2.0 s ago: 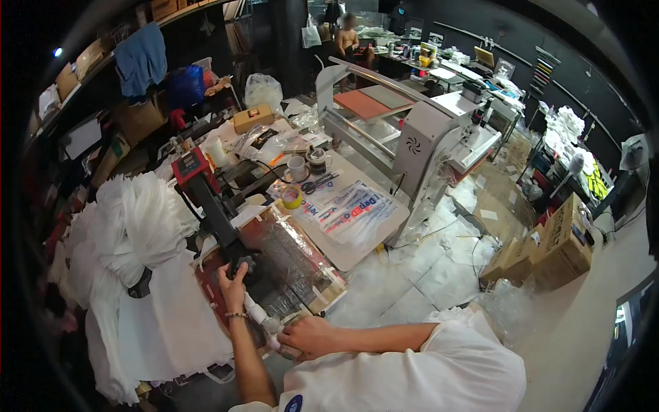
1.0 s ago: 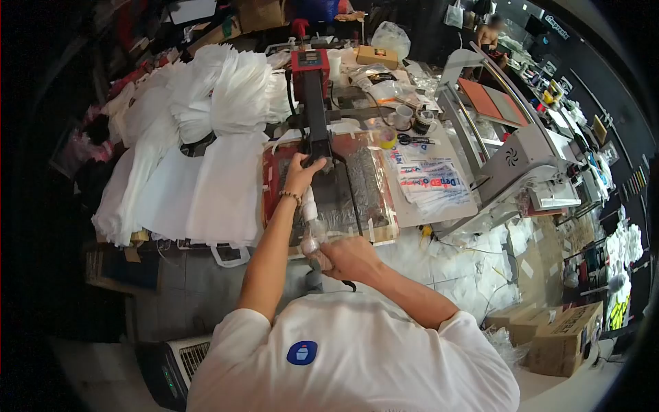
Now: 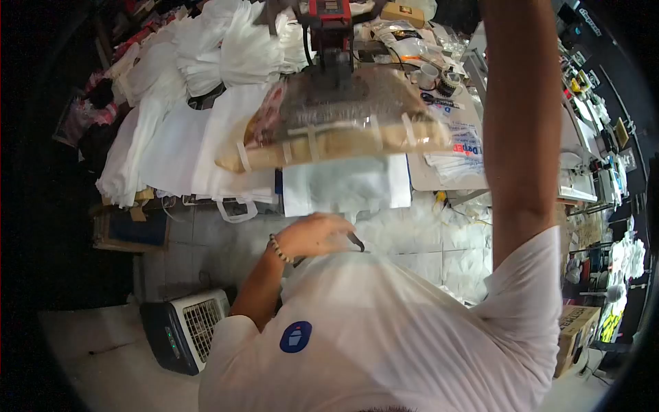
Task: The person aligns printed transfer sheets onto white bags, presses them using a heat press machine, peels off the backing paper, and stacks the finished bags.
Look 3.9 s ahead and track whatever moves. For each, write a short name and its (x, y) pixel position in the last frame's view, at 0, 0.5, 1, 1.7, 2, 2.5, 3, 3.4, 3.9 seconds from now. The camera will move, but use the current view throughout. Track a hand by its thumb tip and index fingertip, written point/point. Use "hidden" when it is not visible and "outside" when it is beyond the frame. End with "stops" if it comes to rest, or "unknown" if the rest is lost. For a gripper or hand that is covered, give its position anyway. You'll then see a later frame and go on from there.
heat press upper platen with lever handle: (335, 113) (342, 147) (343, 144) (346, 143) (341, 141) (343, 146) stops
left hand: (347, 241)/(348, 226) (341, 218)/(355, 202) (341, 110)/(321, 102) stops
right hand: (290, 4)/outside (347, 238)/(351, 221) (341, 227)/(346, 215) (339, 224)/(340, 207) stops

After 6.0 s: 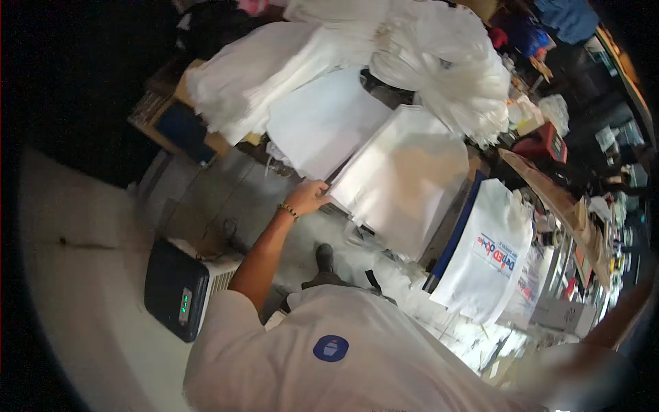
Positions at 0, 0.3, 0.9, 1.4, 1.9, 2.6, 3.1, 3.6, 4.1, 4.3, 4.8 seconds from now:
thin stack of white bags: hidden (407, 180) (405, 178) (384, 169) (384, 162) stops
thick stack of white bags: (252, 77) (252, 77) (252, 77) (252, 77) (264, 71) (260, 73) (265, 82) (265, 80) (221, 65) (186, 73) (334, 119)

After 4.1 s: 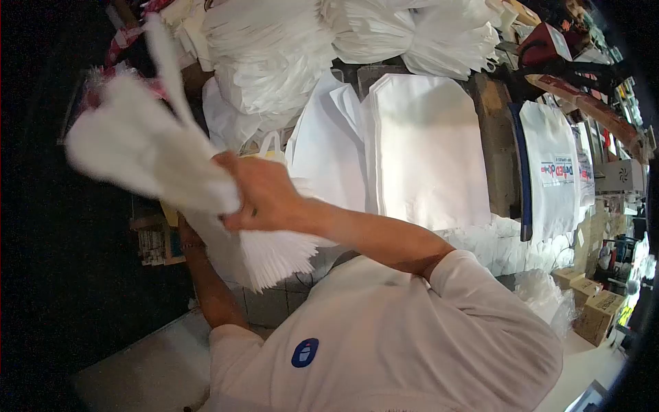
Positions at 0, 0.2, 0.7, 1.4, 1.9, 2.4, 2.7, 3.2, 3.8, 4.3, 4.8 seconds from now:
thick stack of white bags: (196, 180) (179, 237) (371, 155) (427, 149) (429, 151) (442, 161) (453, 154) stops
clear transfer film: (558, 170) (558, 170) (558, 170) (558, 170) (558, 170) (558, 170) (558, 170) (560, 173) (545, 151) hidden hidden
left hand: (189, 193)/(201, 191) (197, 212)/(209, 203) (380, 164)/(362, 162) (380, 149)/(347, 144) (420, 164)/(410, 131) (428, 177)/(428, 149) (526, 215)/(527, 202) (547, 184)/(544, 178) (552, 133)/(548, 130) (542, 93)/(538, 92) (478, 154)/(470, 145)
right hand: (229, 215)/(222, 158) (255, 274)/(213, 207) (515, 170)/(510, 133) (479, 155)/(480, 146) (479, 173)/(493, 151) (522, 201)/(524, 196) (543, 221)/(550, 211) (545, 231)/(553, 217) (556, 223)/(556, 216) (560, 213)/(561, 206) (567, 174)/(575, 172)

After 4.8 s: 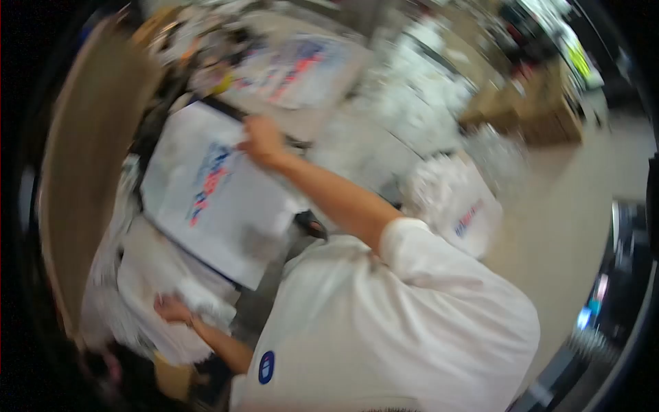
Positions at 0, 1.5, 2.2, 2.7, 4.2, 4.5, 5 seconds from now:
white tote bag: (218, 191) (466, 212) (464, 194) stops
white tote bag: hidden hidden hidden (165, 292) (210, 344) (246, 345) (285, 331)
left hand: (163, 290)/(158, 289) (293, 268)/(291, 266) (265, 280)/(267, 286) (163, 309)/(155, 320) (270, 384)/(263, 382) (282, 380)/(277, 383) (295, 360)/(291, 371)
right hand: (238, 144)/(247, 121) (442, 235)/(449, 239) (456, 178)/(465, 178) (310, 106)/(308, 95) (291, 86)/(296, 82) (287, 81)/(291, 75) (299, 81)/(301, 70)

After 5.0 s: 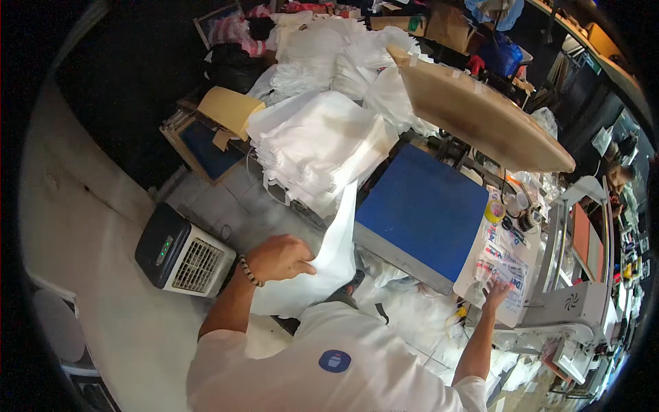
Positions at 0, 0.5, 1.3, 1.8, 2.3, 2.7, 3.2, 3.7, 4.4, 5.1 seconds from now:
heat press upper platen with lever handle: (479, 111) (479, 111) (479, 111) (479, 111) (479, 111) (453, 100) (460, 114) (447, 239) (440, 225) (434, 225)
white tote bag: (319, 263) (339, 265) (423, 235) (420, 224) (432, 296) stops
printed logo transfer sheet: (505, 273) (508, 287) (504, 294) (503, 261) (429, 213) (432, 216) (436, 217) hidden hidden hidden
left hand: (311, 271)/(295, 263) (323, 277)/(315, 268) (398, 197)/(400, 190) (396, 188)/(393, 181) (411, 186)/(411, 172) (477, 121)/(490, 106) (466, 87)/(469, 68) (436, 300)/(431, 279) (454, 188)/(449, 185) (440, 189)/(432, 184)
right hand: (496, 278)/(502, 278) (496, 297)/(512, 299) (502, 310)/(506, 308) (489, 247)/(493, 235) (416, 222)/(430, 209) (429, 229)/(442, 218) (430, 231)/(446, 219) (403, 324)/(408, 327) (394, 276)/(406, 274) (371, 282)/(395, 267)

